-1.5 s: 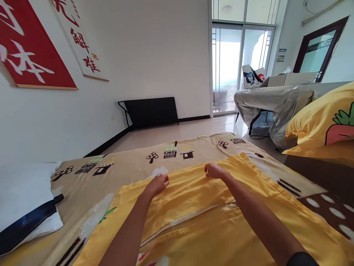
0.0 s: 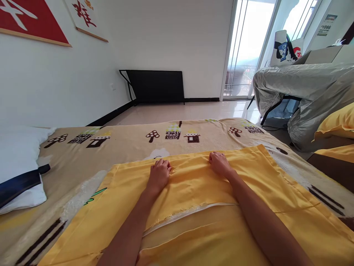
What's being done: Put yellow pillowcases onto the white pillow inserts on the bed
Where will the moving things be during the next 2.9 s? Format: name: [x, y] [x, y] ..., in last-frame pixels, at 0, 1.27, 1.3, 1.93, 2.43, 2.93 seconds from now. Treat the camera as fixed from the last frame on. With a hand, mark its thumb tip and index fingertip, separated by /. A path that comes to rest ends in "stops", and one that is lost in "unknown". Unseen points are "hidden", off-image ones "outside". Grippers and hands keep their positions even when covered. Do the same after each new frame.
yellow pillowcase: [192, 211] [191, 211] [191, 212] [200, 219] [200, 224] [209, 232]
left hand: [170, 167]/[170, 169] [187, 172]/[187, 161] [187, 172]/[187, 161] [138, 183]/[139, 169] [148, 201]/[151, 186] [181, 227]/[191, 206]
right hand: [212, 160]/[210, 162] [191, 173]/[190, 161] [191, 172]/[190, 160] [245, 165]/[244, 155] [238, 183]/[234, 172] unknown

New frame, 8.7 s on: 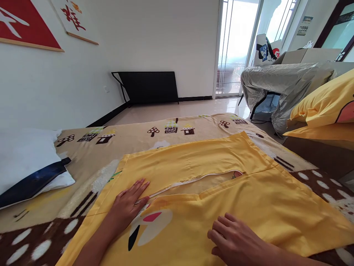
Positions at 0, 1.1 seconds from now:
right hand: [208, 255]/[215, 249] outside

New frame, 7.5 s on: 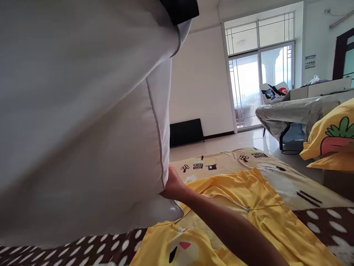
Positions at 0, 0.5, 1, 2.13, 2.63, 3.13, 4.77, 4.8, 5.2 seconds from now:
white pillow insert with navy band: [88, 126] [162, 110] [239, 203] [246, 180] [248, 208] [233, 208] [246, 179] stops
right hand: [151, 184]/[151, 173] [259, 141]/[257, 139] [292, 190]/[278, 184] [240, 180]/[233, 181] unknown

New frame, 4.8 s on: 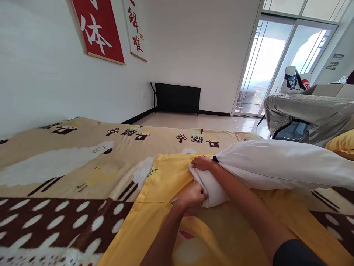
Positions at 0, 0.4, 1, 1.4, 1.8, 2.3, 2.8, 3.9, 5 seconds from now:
white pillow insert with navy band: [265, 168] [273, 171] [310, 194] [315, 194] [310, 192] [311, 192] [299, 189] [323, 190] [319, 189]
right hand: [192, 167]/[194, 167] [196, 162]/[197, 165] [236, 154]/[236, 162] [239, 169]/[235, 175] [235, 176]/[229, 178] [232, 175]/[229, 167] [222, 177]/[221, 180] [239, 193]/[236, 199] [264, 158]/[262, 161]

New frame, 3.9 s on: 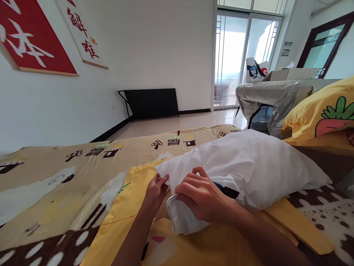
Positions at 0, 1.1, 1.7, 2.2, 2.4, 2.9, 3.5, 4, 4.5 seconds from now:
white pillow insert with navy band: [246, 171] [254, 169] [257, 167] [256, 168] [253, 169] [249, 170] [236, 168] [231, 175] [233, 191]
right hand: [178, 194]/[179, 199] [208, 153]/[207, 156] [225, 143]/[223, 146] [212, 154]/[210, 157] [199, 165]/[197, 170] [189, 179]/[185, 186] [175, 197]/[171, 178] [186, 182]/[182, 152] [211, 194]/[195, 179]

